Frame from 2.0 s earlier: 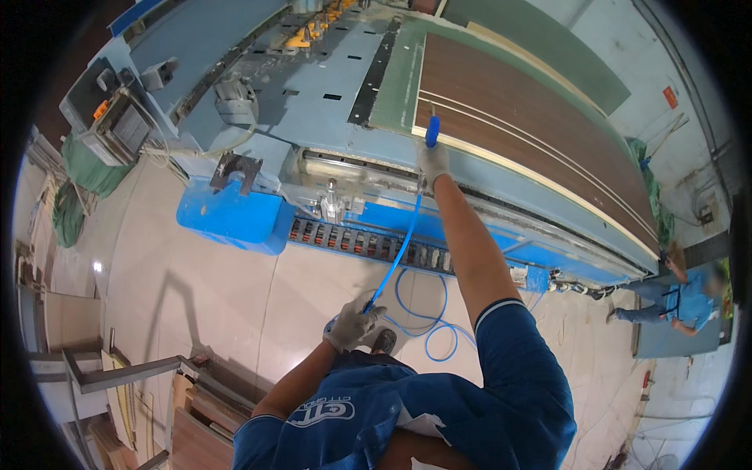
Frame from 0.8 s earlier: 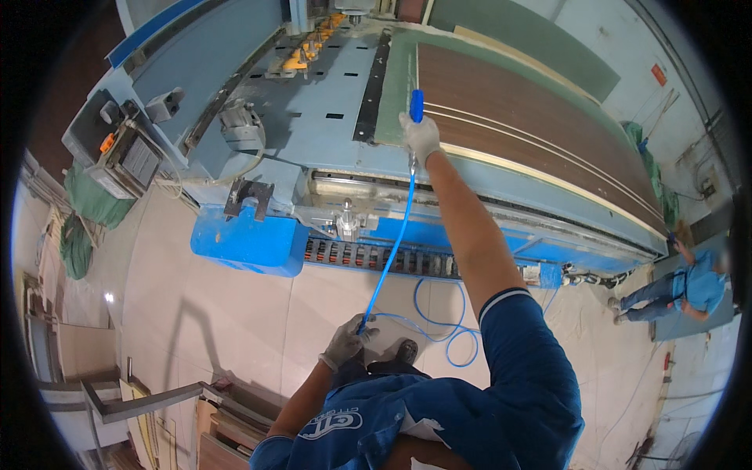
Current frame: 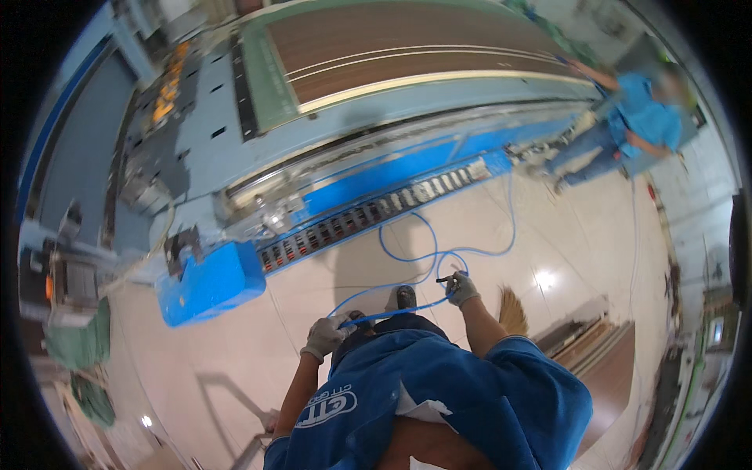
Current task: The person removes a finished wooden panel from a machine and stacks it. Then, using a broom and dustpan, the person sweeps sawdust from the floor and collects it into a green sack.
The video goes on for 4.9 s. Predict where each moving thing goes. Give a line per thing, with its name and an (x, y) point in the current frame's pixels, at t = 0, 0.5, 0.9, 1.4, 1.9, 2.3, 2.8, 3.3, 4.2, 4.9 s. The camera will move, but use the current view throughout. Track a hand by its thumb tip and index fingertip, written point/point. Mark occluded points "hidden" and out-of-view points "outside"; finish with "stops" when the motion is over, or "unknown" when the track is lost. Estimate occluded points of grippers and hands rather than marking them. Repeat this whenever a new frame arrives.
blue air blow gun: (452, 280) (465, 299) (461, 323) (465, 360) (450, 376) (458, 368) (461, 345) hidden hidden hidden
blue air hose: (388, 314) (395, 312) (431, 305) (474, 305) (490, 298) (491, 300) (463, 244) (477, 212) stops
brown wooden panel with two pale stripes: (405, 41) (405, 41) (405, 41) (405, 41) (405, 41) (405, 41) (405, 41) (405, 41) (407, 19) (446, 58)
left hand: (353, 328)/(347, 324) (359, 319)/(352, 312) (437, 306)/(434, 300) (481, 285)/(481, 283) (511, 257)/(512, 254) (491, 272)/(501, 268) (441, 193)/(444, 185) (306, 85)/(296, 88) (296, 84)/(297, 91) (402, 146)/(410, 163)
right hand: (455, 269)/(452, 273) (483, 287)/(475, 294) (462, 310)/(457, 329) (466, 357)/(458, 364) (452, 372)/(445, 382) (460, 366)/(458, 374) (468, 328)/(467, 329) (499, 255)/(498, 257) (428, 185)/(431, 188) (437, 157)/(420, 161)

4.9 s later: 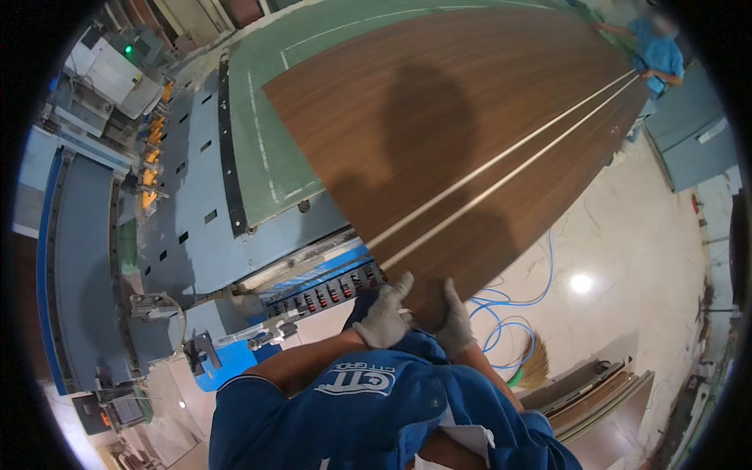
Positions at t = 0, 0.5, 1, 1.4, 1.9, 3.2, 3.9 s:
brown wooden panel with two pale stripes: (470, 129) (539, 146) (554, 140) (562, 134) (593, 216) (622, 296) (629, 317)
left hand: (402, 278)/(416, 286) (335, 159)/(350, 163) (342, 158)/(347, 160) (351, 156)/(358, 160) (366, 194)/(358, 190) (457, 274)/(450, 278) (517, 254)/(514, 265)
right hand: (449, 281)/(430, 278) (543, 340)/(536, 331) (551, 342)/(547, 334) (571, 356)/(560, 347) (538, 379)/(526, 371) (545, 442)/(536, 434) (539, 449)/(528, 448)

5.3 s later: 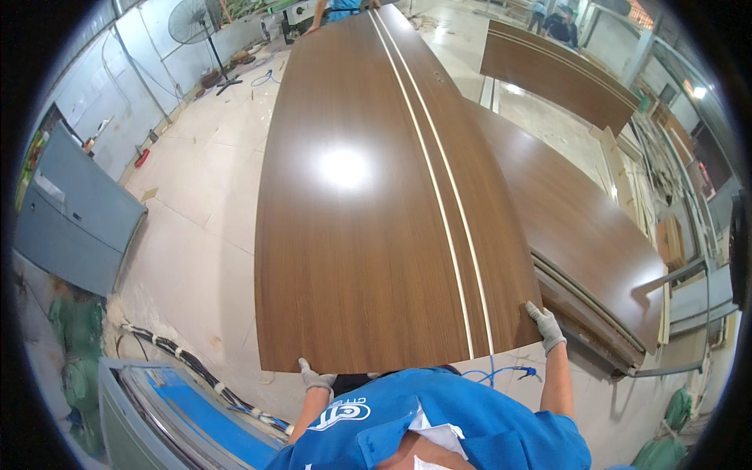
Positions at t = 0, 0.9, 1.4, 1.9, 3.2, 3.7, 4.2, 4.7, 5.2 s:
brown wooden panel with two pale stripes: (376, 176) (360, 126) (347, 102) (364, 84) (449, 59) (464, 50) (482, 51) (493, 54) (499, 66)
left hand: (298, 359)/(315, 354) (233, 235)/(243, 245) (242, 166)/(252, 170) (273, 122)/(278, 131) (379, 67)/(379, 71) (408, 51)/(407, 58) (426, 55)/(426, 60) (448, 60)/(444, 66) (461, 77)/(457, 85)
right hand: (528, 306)/(526, 307) (384, 303)/(404, 316) (307, 235)/(327, 255) (287, 169)/(298, 187) (370, 64)/(373, 76) (392, 44)/(393, 54) (415, 31)/(415, 38) (443, 24)/(444, 30) (462, 28)/(465, 32)

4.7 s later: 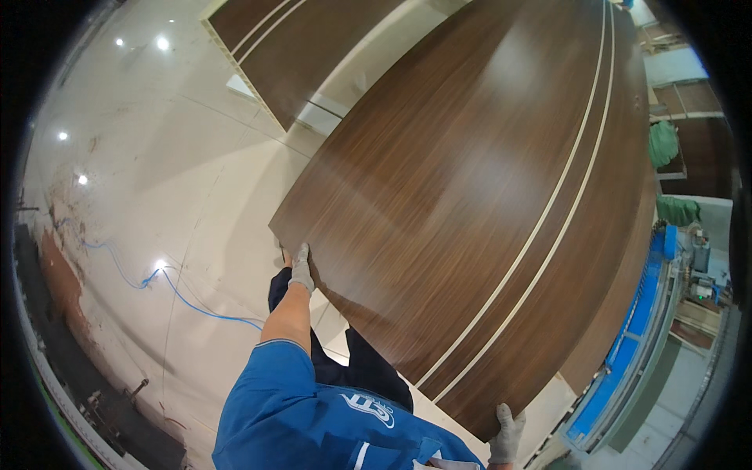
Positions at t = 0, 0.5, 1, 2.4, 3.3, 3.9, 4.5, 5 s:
brown wooden panel with two pale stripes: (499, 188) (501, 187) (502, 187) (430, 87) (395, 61) (410, 37) (476, 44) (476, 44)
left hand: (304, 245)/(304, 248) (330, 204)/(337, 215) (336, 195)/(346, 204) (316, 186)/(336, 198) (320, 168)/(331, 183) (345, 55)/(350, 44) (445, 283)/(449, 275) (439, 315)/(432, 309)
right hand: (504, 405)/(512, 391) (437, 299)/(473, 294) (409, 237)/(443, 242) (326, 135)/(391, 115) (328, 124)/(387, 109) (409, 319)/(407, 326) (340, 395)/(335, 392) (414, 452)/(410, 449)

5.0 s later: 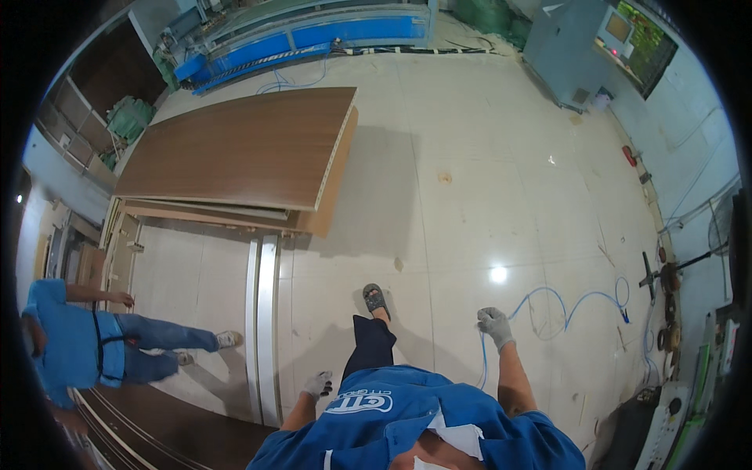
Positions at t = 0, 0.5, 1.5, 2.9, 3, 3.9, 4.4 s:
straw broom with green handle: hidden (282, 88) (282, 88) (282, 88) (282, 88) (271, 110) (281, 47)
left hand: (330, 370)/(331, 372) (334, 210)/(336, 215) (353, 107)/(353, 109) (289, 80)/(285, 81) (282, 86)/(281, 87) (277, 107)/(277, 106) (285, 46)/(284, 47)
right hand: (480, 313)/(479, 316) (483, 297)/(485, 305) (461, 112)/(461, 111) (360, 48)/(362, 50) (354, 49)/(356, 51) (325, 77)/(328, 78) (305, 68)/(313, 64)

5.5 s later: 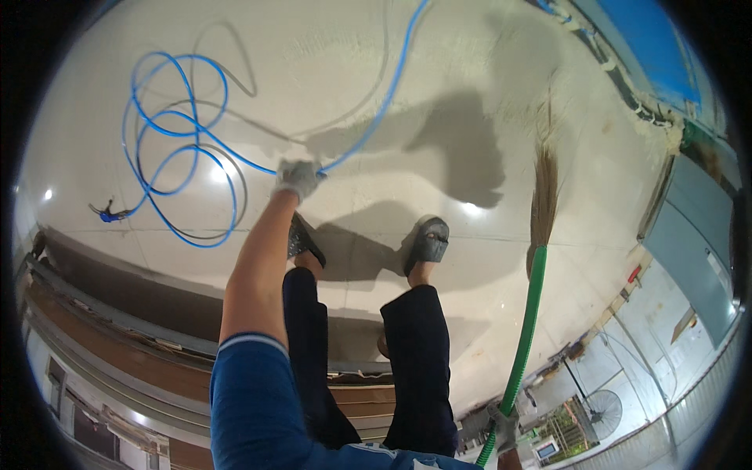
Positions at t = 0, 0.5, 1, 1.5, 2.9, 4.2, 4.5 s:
blue air hose: (223, 150) (97, 127) (57, 169) hidden (140, 150) (182, 124) (190, 150)
straw broom with green handle: (538, 264) (241, 218) (627, 205) outside (613, 92) (698, 186) (697, 100)
right hand: (490, 409)/(499, 407) (397, 432)/(392, 375) (598, 254)/(597, 240) (590, 304)/(566, 222) (616, 239)/(606, 211) (670, 252)/(666, 234) (692, 225)/(679, 185)

